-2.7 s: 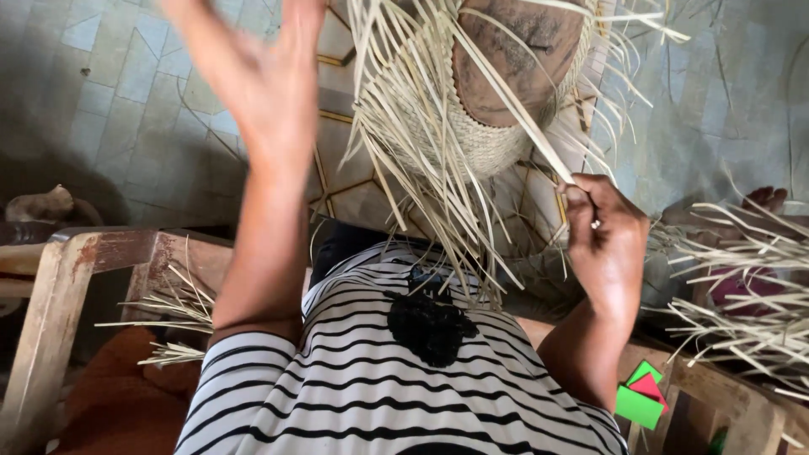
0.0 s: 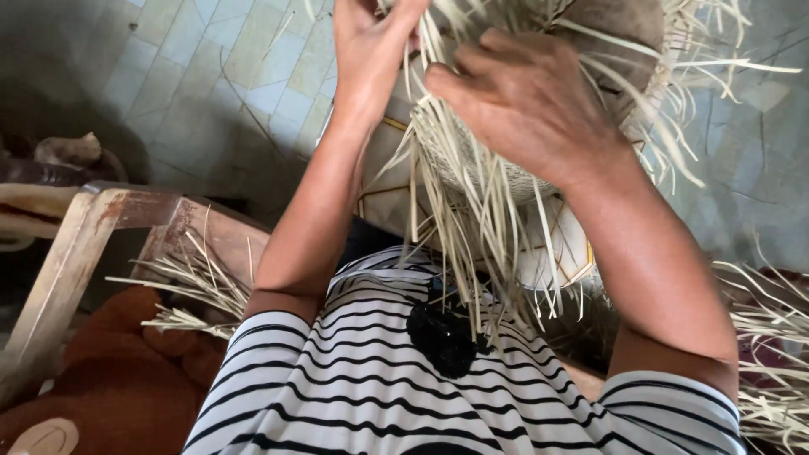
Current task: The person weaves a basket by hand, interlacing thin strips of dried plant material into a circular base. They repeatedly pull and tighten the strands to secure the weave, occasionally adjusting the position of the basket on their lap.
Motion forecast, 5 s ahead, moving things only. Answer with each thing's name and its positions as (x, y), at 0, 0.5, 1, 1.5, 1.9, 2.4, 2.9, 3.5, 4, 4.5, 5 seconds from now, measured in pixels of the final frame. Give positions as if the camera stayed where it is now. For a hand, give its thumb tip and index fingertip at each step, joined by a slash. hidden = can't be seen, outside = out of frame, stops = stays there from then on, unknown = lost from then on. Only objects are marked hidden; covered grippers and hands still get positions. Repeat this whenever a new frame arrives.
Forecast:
woven straw basket on wooden mold: (544, 88) (530, 100) (525, 106) (522, 98) (521, 105) (523, 102) (527, 102) (512, 106) stops
right hand: (472, 75)/(455, 78) (419, 103)/(434, 107) (511, 58)/(491, 64) (564, 37)/(575, 47) (502, 66)/(506, 73) (506, 61)/(509, 75) (510, 61)/(515, 78) (518, 47)/(513, 65) (572, 11)/(582, 51) (549, 38)/(535, 48) (547, 40)/(538, 55)

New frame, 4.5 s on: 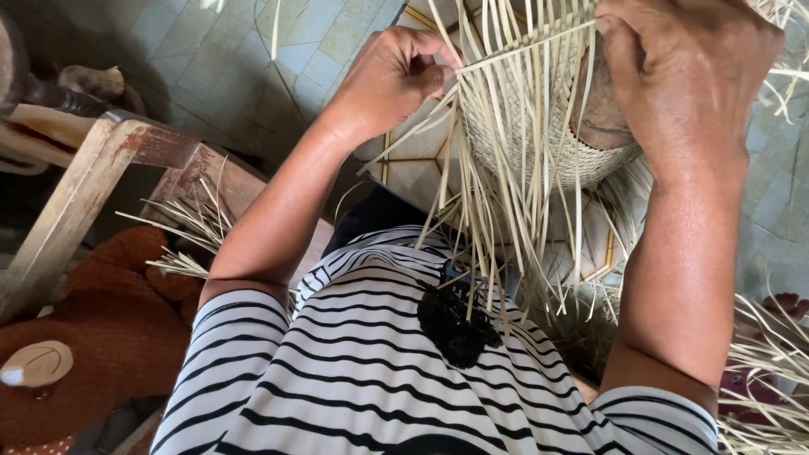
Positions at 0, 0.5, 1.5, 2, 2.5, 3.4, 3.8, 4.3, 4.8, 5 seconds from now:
woven straw basket on wooden mold: (575, 82) (576, 78) (599, 64) (594, 68) (596, 66) (595, 68) (591, 62) stops
left hand: (446, 74)/(464, 79) (448, 76)/(471, 62) (461, 67)/(460, 87) (460, 73)/(463, 85) (457, 78)/(458, 79) (456, 74)/(455, 80) (454, 74)/(455, 76) stops
right hand: (624, 13)/(607, 22) (621, 15)/(609, 30) (558, 4)/(569, 9) unknown

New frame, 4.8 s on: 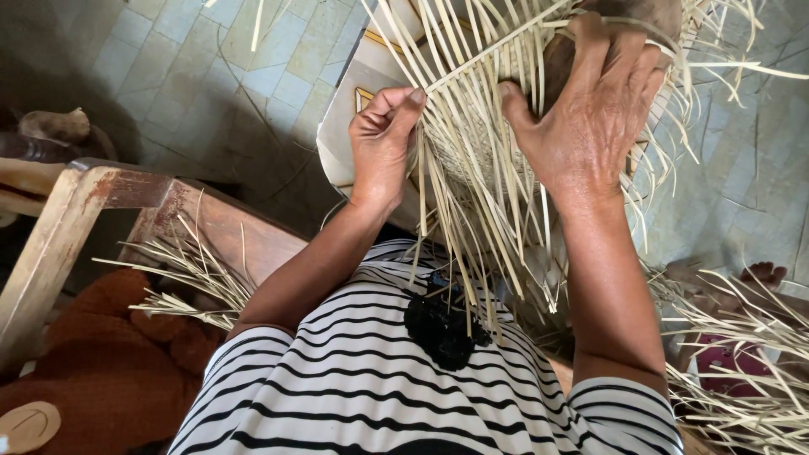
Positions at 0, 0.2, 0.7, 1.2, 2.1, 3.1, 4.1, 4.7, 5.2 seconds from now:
left hand: (418, 95)/(420, 97) (416, 97)/(418, 99) (418, 96)/(422, 96) (421, 106)/(426, 101) (432, 101)/(418, 94) (428, 97)/(428, 106) (435, 94)/(439, 91) (435, 87)/(441, 83) (437, 81)/(438, 101)
right hand: (507, 83)/(581, 23) (515, 103)/(567, 39) (486, 105)/(442, 89) (412, 93)/(422, 83) (420, 85)/(425, 50) (425, 80)/(422, 63) (439, 73)/(449, 83) (454, 106)/(444, 95) (442, 95)/(446, 88)

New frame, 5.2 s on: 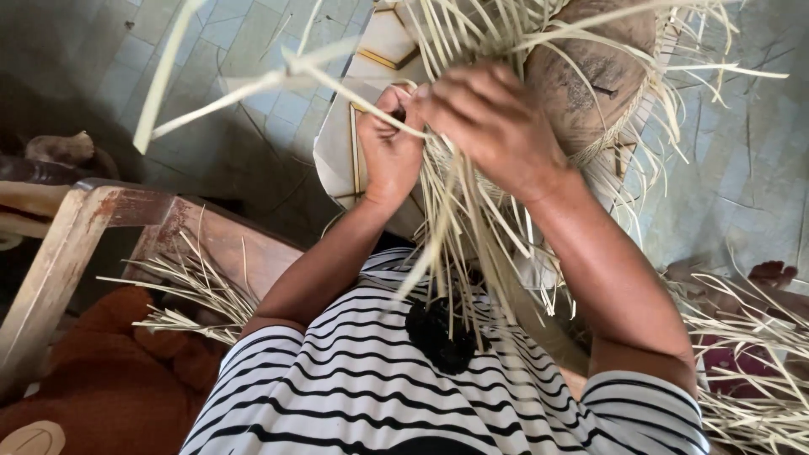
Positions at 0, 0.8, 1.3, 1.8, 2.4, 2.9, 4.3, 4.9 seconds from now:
left hand: (424, 96)/(427, 114) (431, 88)/(435, 76) (437, 99)/(437, 105) (438, 85)/(439, 68) (445, 92)/(437, 115) (451, 73)/(456, 80) (461, 73)/(461, 83) (460, 71)/(467, 79)
right hand: (429, 109)/(432, 101) (452, 120)/(442, 106) (416, 80)/(414, 64) (457, 96)/(455, 86) (423, 39)/(414, 35) (468, 112)/(465, 105) (460, 86)/(464, 76) (459, 51)/(466, 55)

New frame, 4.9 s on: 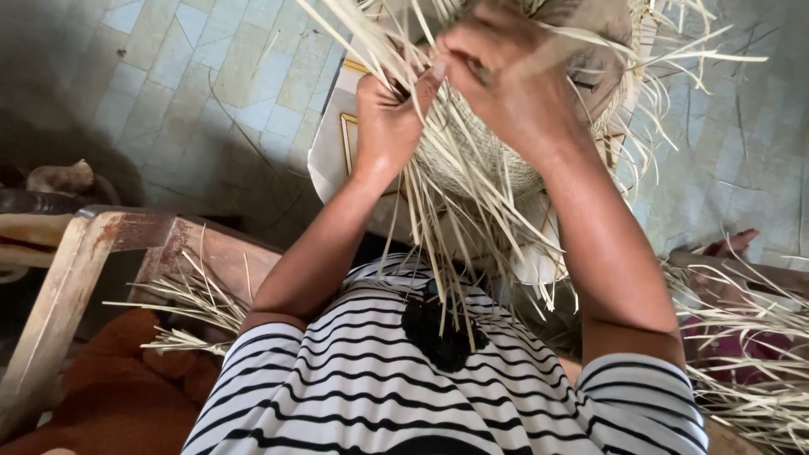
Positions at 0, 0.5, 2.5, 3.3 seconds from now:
woven straw basket on wooden mold: (518, 82) (521, 87) (518, 88) (516, 104)
left hand: (443, 75)/(450, 82) (451, 68)/(453, 86) (452, 57)/(434, 55) (460, 44)/(457, 36)
right hand: (439, 56)/(447, 59) (455, 90)/(456, 85) (437, 80)/(441, 70) (506, 20)/(499, 29)

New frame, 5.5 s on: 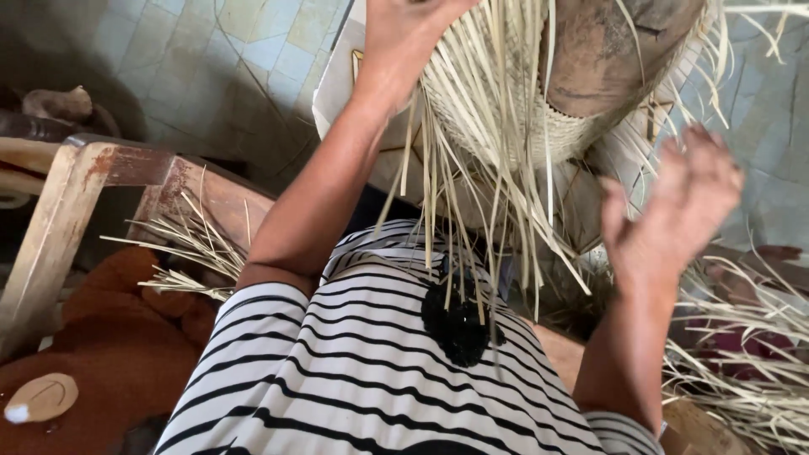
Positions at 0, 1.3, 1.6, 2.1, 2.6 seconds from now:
woven straw basket on wooden mold: (550, 63) (536, 53) (531, 55) stops
small bundle of dried strips: (200, 257) (200, 257) (200, 257) (212, 272) (200, 248)
left hand: outside (280, 19)/(307, 17) (293, 246)/(232, 221) (296, 301)/(257, 300) (265, 293)/(252, 298)
right hand: (611, 176)/(662, 132) (433, 128)/(425, 140) (431, 142)/(419, 142) (426, 148)/(413, 145) (427, 142)/(416, 143)

